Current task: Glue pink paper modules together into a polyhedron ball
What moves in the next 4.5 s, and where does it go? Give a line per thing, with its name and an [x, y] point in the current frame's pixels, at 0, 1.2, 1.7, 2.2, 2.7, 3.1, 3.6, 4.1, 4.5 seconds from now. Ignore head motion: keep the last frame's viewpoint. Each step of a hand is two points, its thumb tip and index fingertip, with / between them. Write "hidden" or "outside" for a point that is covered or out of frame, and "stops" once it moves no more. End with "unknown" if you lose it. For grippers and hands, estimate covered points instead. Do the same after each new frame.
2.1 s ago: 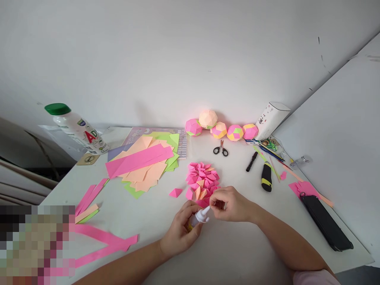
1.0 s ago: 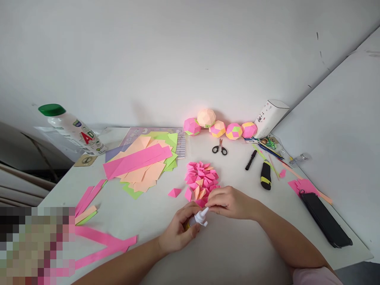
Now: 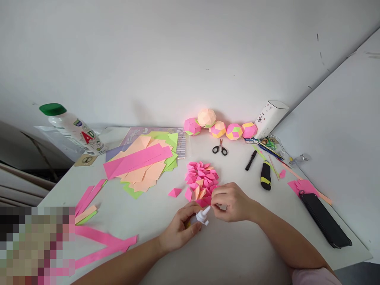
right hand: [218, 204]/[220, 211] [213, 203]/[211, 209] [216, 204]/[219, 212] [218, 207]/[220, 213] [218, 207]/[219, 212] [212, 204]/[206, 206] [211, 205]/[209, 211] [214, 206]/[215, 213] [214, 207]/[214, 213]

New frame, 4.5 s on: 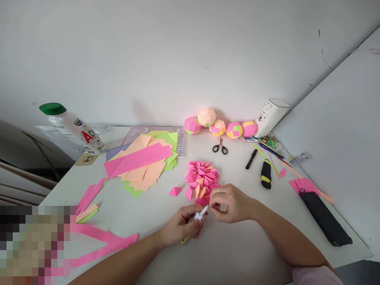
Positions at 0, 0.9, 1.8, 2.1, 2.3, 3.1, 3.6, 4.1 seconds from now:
left hand: [203, 220]/[210, 217] [201, 212]/[206, 212] [204, 213]/[204, 213] [204, 213]/[204, 213] [204, 213]/[204, 213] [204, 212]/[203, 212] [200, 211]/[202, 211] [197, 225]/[199, 218]
right hand: [215, 206]/[215, 212] [243, 157]/[238, 154] [242, 169]/[238, 167] [242, 170]/[237, 168] [242, 170]/[237, 168] [242, 170]/[236, 168] [241, 170]/[235, 168] [216, 219]/[204, 204]

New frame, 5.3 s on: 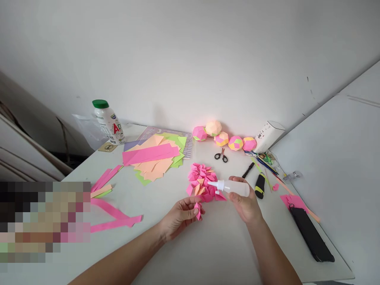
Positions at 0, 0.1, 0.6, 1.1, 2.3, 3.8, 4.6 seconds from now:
small white glue bottle: [233, 188] [229, 192] [222, 200] stops
left hand: [201, 209]/[203, 202] [199, 210]/[201, 205] [200, 210]/[200, 212] [200, 209]/[201, 213] stops
right hand: [231, 194]/[235, 182] [227, 199]/[230, 186] [224, 203]/[222, 195] [222, 204]/[220, 195] [222, 201]/[221, 198] [221, 198]/[220, 196] [219, 202]/[220, 196]

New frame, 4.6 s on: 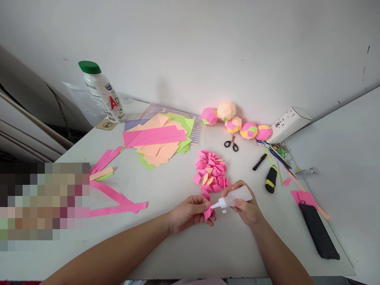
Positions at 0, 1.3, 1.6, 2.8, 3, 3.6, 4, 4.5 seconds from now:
small white glue bottle: [235, 197] [233, 195] [233, 196] [230, 192] [230, 193] [229, 193] [240, 186] [241, 176]
pink folded paper module: [208, 212] [207, 213] [208, 212] [208, 212] [207, 212] [207, 213] [207, 210] [207, 204]
right hand: [234, 200]/[234, 192] [233, 198]/[231, 189] [234, 199]/[232, 190] [232, 192]/[229, 184] [231, 193]/[228, 185] [230, 194]/[228, 185] [243, 186]/[241, 179] [238, 179]/[244, 178]

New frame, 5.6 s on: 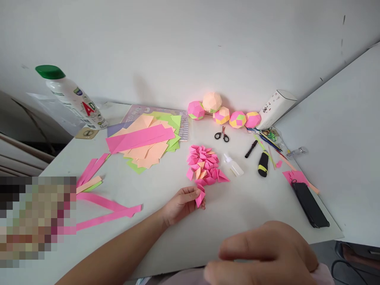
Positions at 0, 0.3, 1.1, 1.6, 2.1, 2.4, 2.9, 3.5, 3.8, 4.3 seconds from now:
pink folded paper module: [200, 198] [197, 190] [193, 184] [193, 182] [191, 182] [191, 181] [191, 181] [191, 183] [197, 190] [198, 192]
pink folded paper triangle: [223, 177] [223, 178] [224, 175] [224, 178] [224, 183] [237, 172] [253, 147] [249, 141] stops
pink folded paper module: [201, 188] [201, 188] [201, 188] [201, 188] [201, 188] [201, 188] [201, 188] [204, 184] [209, 187] [208, 189]
left hand: [201, 192]/[202, 199] [198, 183]/[198, 192] [193, 177]/[190, 188] [192, 177]/[193, 186] [191, 176]/[192, 184] [190, 175]/[192, 183] [191, 175]/[191, 185] [191, 176]/[191, 185] [197, 184]/[197, 193] [199, 185]/[198, 194]

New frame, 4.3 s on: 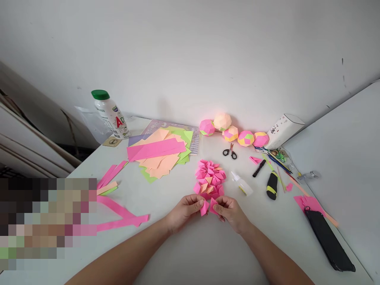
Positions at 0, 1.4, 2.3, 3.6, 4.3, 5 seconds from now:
small white glue bottle: [243, 185] [243, 185] [243, 185] [243, 185] [228, 193] [221, 199]
pink folded paper module: [204, 208] [206, 212] [206, 218] [205, 203] [198, 192] [197, 191]
pink folded paper module: [214, 207] [212, 212] [214, 216] [210, 209] [201, 198] [198, 199]
left hand: [206, 200]/[204, 210] [208, 204]/[204, 213] [209, 208]/[206, 218] [210, 207]/[210, 210] [201, 196]/[200, 201] [201, 198]/[198, 203]
right hand: [213, 204]/[216, 208] [210, 208]/[215, 214] [210, 211]/[214, 215] [216, 204]/[216, 207] [228, 197]/[225, 186] [226, 203]/[216, 196]

